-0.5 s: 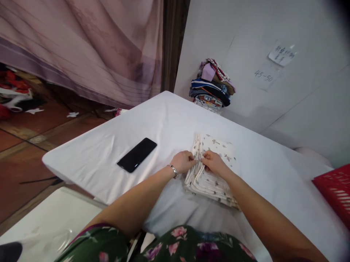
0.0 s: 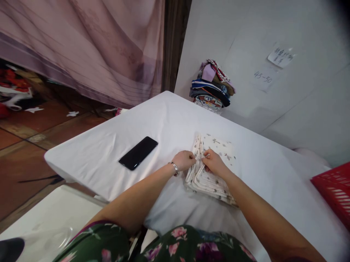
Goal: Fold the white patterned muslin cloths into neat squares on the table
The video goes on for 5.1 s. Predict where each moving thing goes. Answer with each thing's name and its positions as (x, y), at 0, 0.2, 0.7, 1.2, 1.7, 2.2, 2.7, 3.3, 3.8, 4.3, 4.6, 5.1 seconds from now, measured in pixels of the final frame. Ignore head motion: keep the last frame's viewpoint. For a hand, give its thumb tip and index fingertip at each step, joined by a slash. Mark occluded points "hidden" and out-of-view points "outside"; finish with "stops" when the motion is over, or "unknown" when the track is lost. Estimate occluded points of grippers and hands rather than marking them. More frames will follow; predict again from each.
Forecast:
left hand: (195, 160)/(194, 162) (198, 162)/(194, 162) (197, 161)/(195, 162) (196, 159)/(195, 162) (195, 162)/(195, 164) (195, 161)/(194, 164) (197, 159)/(195, 163) (199, 163)/(195, 164) (197, 163)/(195, 163) (199, 167)/(198, 164) (199, 167)/(199, 164) (198, 164)/(196, 162)
right hand: (204, 161)/(204, 157) (203, 160)/(204, 157) (200, 161)/(201, 159) (200, 164)/(201, 159) (202, 163)/(203, 158) (199, 162)/(200, 157) (199, 161)/(202, 156) (206, 143)/(203, 137) (205, 137)/(205, 135) (210, 135)/(211, 135) (209, 136)/(206, 133) (203, 136)/(200, 133)

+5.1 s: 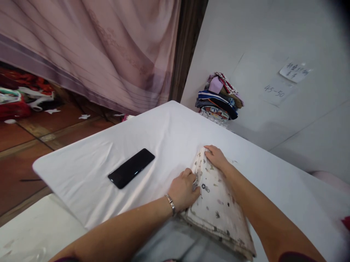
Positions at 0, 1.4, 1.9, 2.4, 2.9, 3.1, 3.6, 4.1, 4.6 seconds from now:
white patterned muslin cloth: (217, 199) (215, 196) (213, 195) (214, 196) (213, 194) (213, 195) (217, 190) (218, 194) (219, 194)
left hand: (198, 187)/(196, 185) (196, 180)/(195, 168) (192, 176)/(192, 174) (193, 183)/(191, 182) (191, 184)/(190, 185) (195, 185)/(191, 186) (194, 188)/(190, 185) (194, 187)/(190, 186) (197, 189)/(191, 185)
right hand: (206, 152)/(203, 148) (200, 159)/(202, 153) (195, 175)/(202, 175) (201, 176)/(202, 177) (197, 175)/(198, 176) (195, 174)/(197, 176) (200, 202)/(196, 187) (196, 222)/(193, 202) (197, 215)/(193, 202)

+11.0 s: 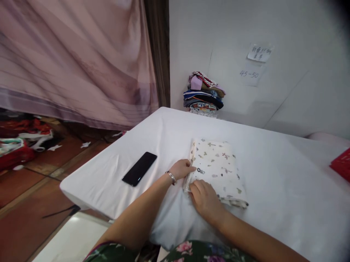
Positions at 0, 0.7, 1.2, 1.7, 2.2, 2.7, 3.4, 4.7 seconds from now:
white patterned muslin cloth: (214, 170) (218, 168) (218, 168) (218, 168) (218, 168) (217, 165) (235, 155) (237, 156)
left hand: (196, 169)/(190, 170) (196, 167)/(189, 169) (215, 162)/(210, 150) (215, 153)/(207, 143) (203, 143)/(197, 137) (202, 141)/(196, 139) (204, 143)/(200, 145) (220, 162)/(217, 157)
right hand: (192, 192)/(191, 192) (223, 195)/(220, 176) (219, 152)/(221, 143) (218, 144)/(222, 137) (224, 144)/(226, 139) (236, 158)/(235, 158) (246, 149)/(245, 143) (257, 181)/(256, 186)

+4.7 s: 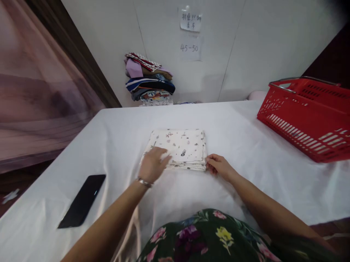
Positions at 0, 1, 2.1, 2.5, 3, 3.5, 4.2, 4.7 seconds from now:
left hand: (170, 156)/(168, 152) (203, 163)/(202, 160) (201, 160)/(202, 161) (201, 162)/(202, 161) (203, 166)/(204, 160) (199, 160)/(202, 156) (199, 161)/(202, 158) (201, 165)/(204, 161)
right hand: (206, 158)/(207, 162) (206, 161)/(208, 163) (206, 161)/(207, 165) (205, 162)/(207, 167) (206, 163)/(206, 166) (206, 165)/(208, 172) (203, 167)/(209, 173) (204, 164)/(208, 171)

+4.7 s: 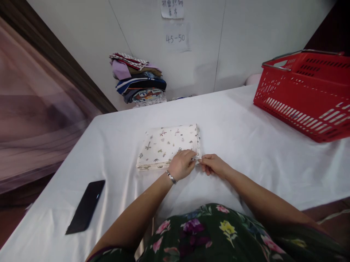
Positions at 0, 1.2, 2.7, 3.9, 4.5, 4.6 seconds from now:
right hand: (198, 160)/(203, 166) (199, 159)/(202, 163) (199, 162)/(203, 158) (201, 164)/(204, 164) (200, 162)/(201, 165) (201, 161)/(201, 165)

